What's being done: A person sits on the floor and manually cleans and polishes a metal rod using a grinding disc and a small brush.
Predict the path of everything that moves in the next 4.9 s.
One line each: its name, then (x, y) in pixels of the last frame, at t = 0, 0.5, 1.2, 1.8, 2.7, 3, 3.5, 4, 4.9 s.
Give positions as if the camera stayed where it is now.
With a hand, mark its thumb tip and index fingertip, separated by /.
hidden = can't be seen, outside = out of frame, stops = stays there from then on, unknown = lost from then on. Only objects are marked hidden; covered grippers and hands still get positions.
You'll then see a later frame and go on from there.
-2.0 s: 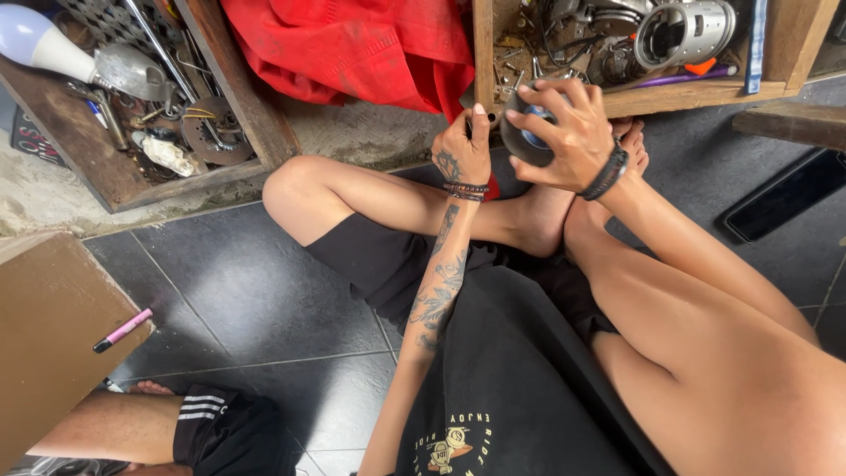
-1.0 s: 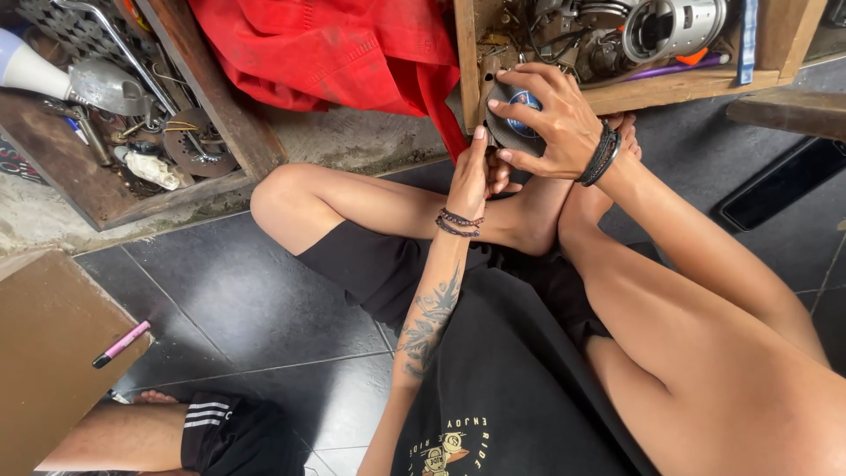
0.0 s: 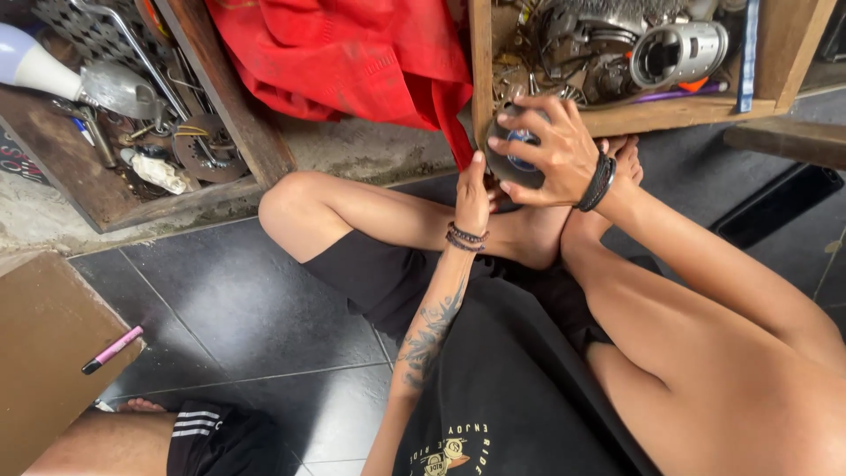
grey grinding disc with blue label: (521, 148) (523, 137) (518, 132) (522, 137) (557, 115) (516, 134) (518, 131) (524, 130) (524, 116)
rusty metal tube with holes: (490, 161) (491, 148) (489, 146) (488, 152) (495, 128) (477, 152) (484, 157) (484, 146) (489, 142)
left hand: (479, 154)/(494, 167) (472, 149)/(494, 172) (475, 156)/(495, 185) (474, 157)/(492, 182) (483, 166)/(474, 166) (480, 162)/(478, 172) (469, 155)/(484, 176) (470, 155)/(488, 173) (475, 156)/(495, 175)
right hand: (500, 183)/(496, 150) (509, 162)/(503, 123) (498, 151)/(500, 120) (504, 162)/(505, 129) (535, 138)/(538, 92) (497, 170)/(492, 126) (501, 168)/(498, 123) (508, 169)/(496, 119) (504, 147)/(506, 103)

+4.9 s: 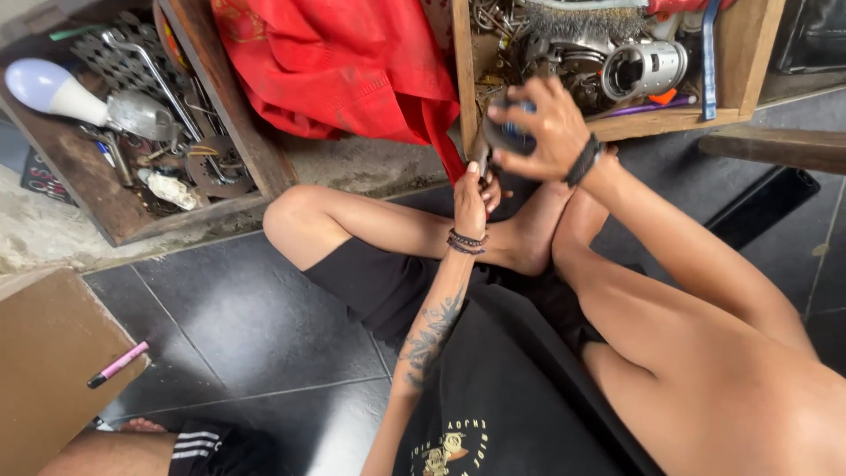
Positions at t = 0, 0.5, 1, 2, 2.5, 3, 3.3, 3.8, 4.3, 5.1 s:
grey grinding disc with blue label: (513, 123) (515, 140) (509, 128) (515, 133) (544, 102) (703, 103) (839, 103) hidden hidden (493, 176)
rusty metal tube with holes: (482, 149) (491, 122) (478, 147) (484, 156) (486, 137) (474, 124) (444, 106) (328, 182) (415, 136) (473, 140)
left hand: (469, 163)/(489, 181) (472, 161)/(488, 177) (469, 162)/(488, 180) (470, 159)/(488, 179) (461, 164)/(482, 186) (459, 152)/(478, 170) (430, 142)/(459, 159) (309, 209)/(366, 204) (404, 161)/(432, 178) (449, 160)/(475, 169)
right hand: (496, 152)/(496, 112) (496, 167)/(493, 127) (497, 156)/(492, 112) (498, 162)/(496, 121) (532, 120)/(522, 79) unknown

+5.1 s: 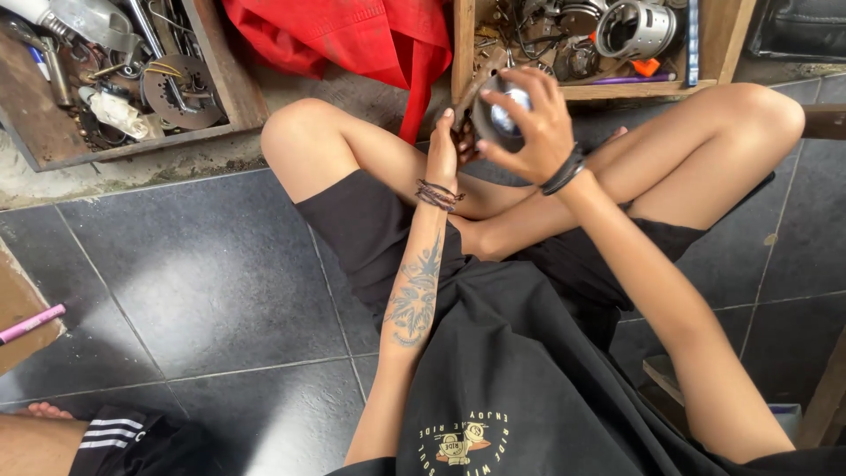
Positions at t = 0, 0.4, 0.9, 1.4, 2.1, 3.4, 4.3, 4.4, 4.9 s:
grey grinding disc with blue label: (505, 112) (514, 91) (505, 120) (506, 117) (509, 121) (557, 77) (524, 101) (524, 94) (515, 106)
rusty metal tube with holes: (473, 93) (476, 114) (473, 135) (476, 129) (481, 118) (495, 101) (483, 111) (478, 113) (476, 124)
left hand: (446, 111)/(471, 126) (458, 119)/(472, 147) (456, 122)/(471, 149) (461, 119)/(471, 140) (462, 123)/(473, 148) (465, 124)/(470, 111) (478, 131)/(467, 105) stops
right hand: (483, 135)/(489, 89) (488, 132)/(486, 90) (491, 131)/(485, 86) (486, 147)/(481, 107) (491, 138)/(487, 98) (548, 93)/(548, 50) (495, 128)/(500, 85) stops

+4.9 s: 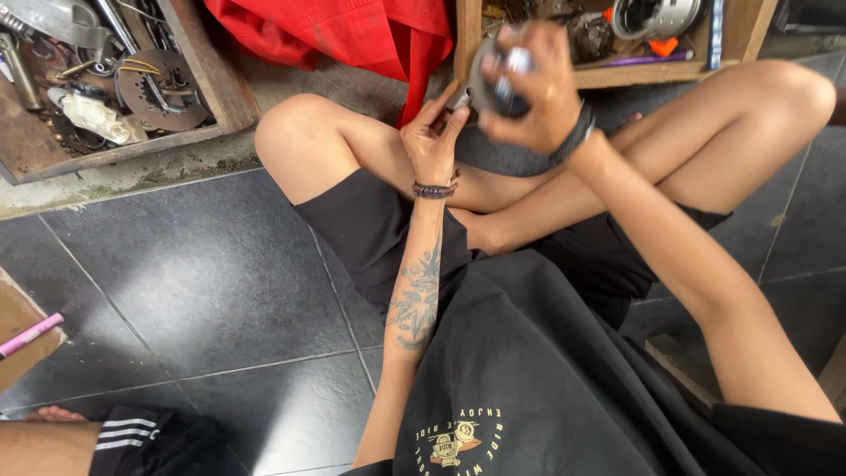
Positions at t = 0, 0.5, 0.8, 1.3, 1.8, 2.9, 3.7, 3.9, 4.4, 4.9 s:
grey grinding disc with blue label: (506, 75) (510, 90) (517, 59) (508, 58) (506, 69) (510, 51) (514, 62) (522, 52) (521, 57) (514, 56)
rusty metal tube with holes: (464, 97) (467, 97) (470, 74) (467, 83) (465, 90) (472, 86) (473, 87) (478, 86) (479, 83) (473, 89)

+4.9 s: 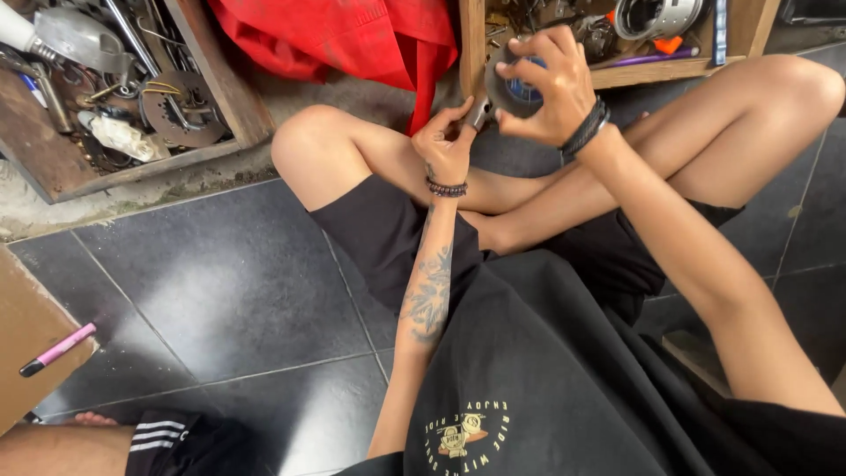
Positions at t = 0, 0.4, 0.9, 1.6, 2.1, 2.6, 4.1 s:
grey grinding disc with blue label: (521, 79) (509, 103) (580, 33) (488, 99) (513, 80) (544, 58) (512, 81)
rusty metal tube with holes: (481, 110) (471, 108) (487, 88) (464, 80) (451, 88) (457, 108) (470, 75)
left hand: (469, 125)/(469, 107) (466, 124)/(466, 100) (467, 133)/(470, 106) (461, 113)/(454, 87) (446, 109)/(437, 102) (450, 126)/(440, 115) (455, 100)/(452, 100)
right hand: (497, 124)/(499, 83) (499, 129)/(498, 88) (558, 61)/(560, 22) (481, 128)/(476, 87) (487, 92)/(495, 59) (538, 88)/(513, 20) (485, 113)/(494, 61)

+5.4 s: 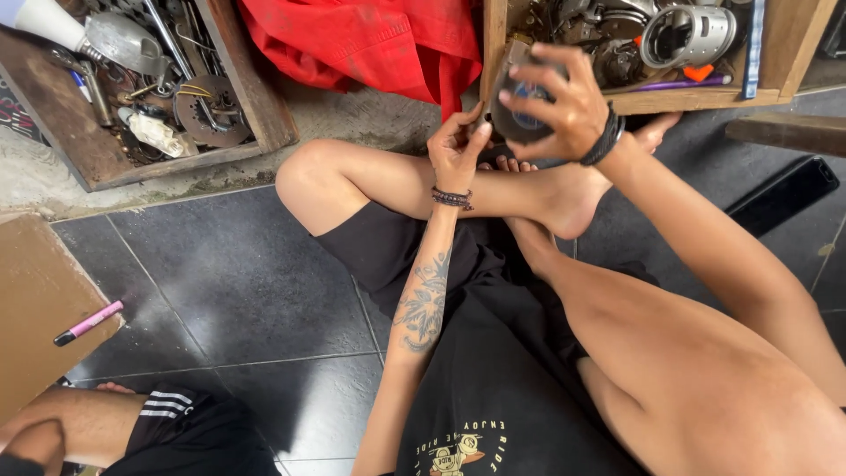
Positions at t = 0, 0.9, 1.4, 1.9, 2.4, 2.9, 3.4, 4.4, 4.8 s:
grey grinding disc with blue label: (527, 104) (617, 36) (558, 47) (526, 100) (535, 95) (539, 110) (537, 114) (531, 120) (540, 100)
rusty metal tube with holes: (501, 82) (494, 88) (497, 90) (484, 118) (483, 117) (495, 124) (495, 120) (491, 126) (497, 115)
left hand: (484, 128)/(483, 110) (462, 117)/(474, 101) (480, 130)/(478, 108) (479, 124)/(481, 116) (490, 128)/(484, 113) (497, 134)/(491, 121) (490, 130)/(489, 123) stops
right hand: (513, 136)/(506, 94) outside (559, 78)/(538, 20) (500, 126)/(499, 80) (520, 130)/(517, 85) (517, 138)/(522, 95) (514, 142)/(524, 98) (512, 144)/(519, 101) (515, 131)/(524, 89)

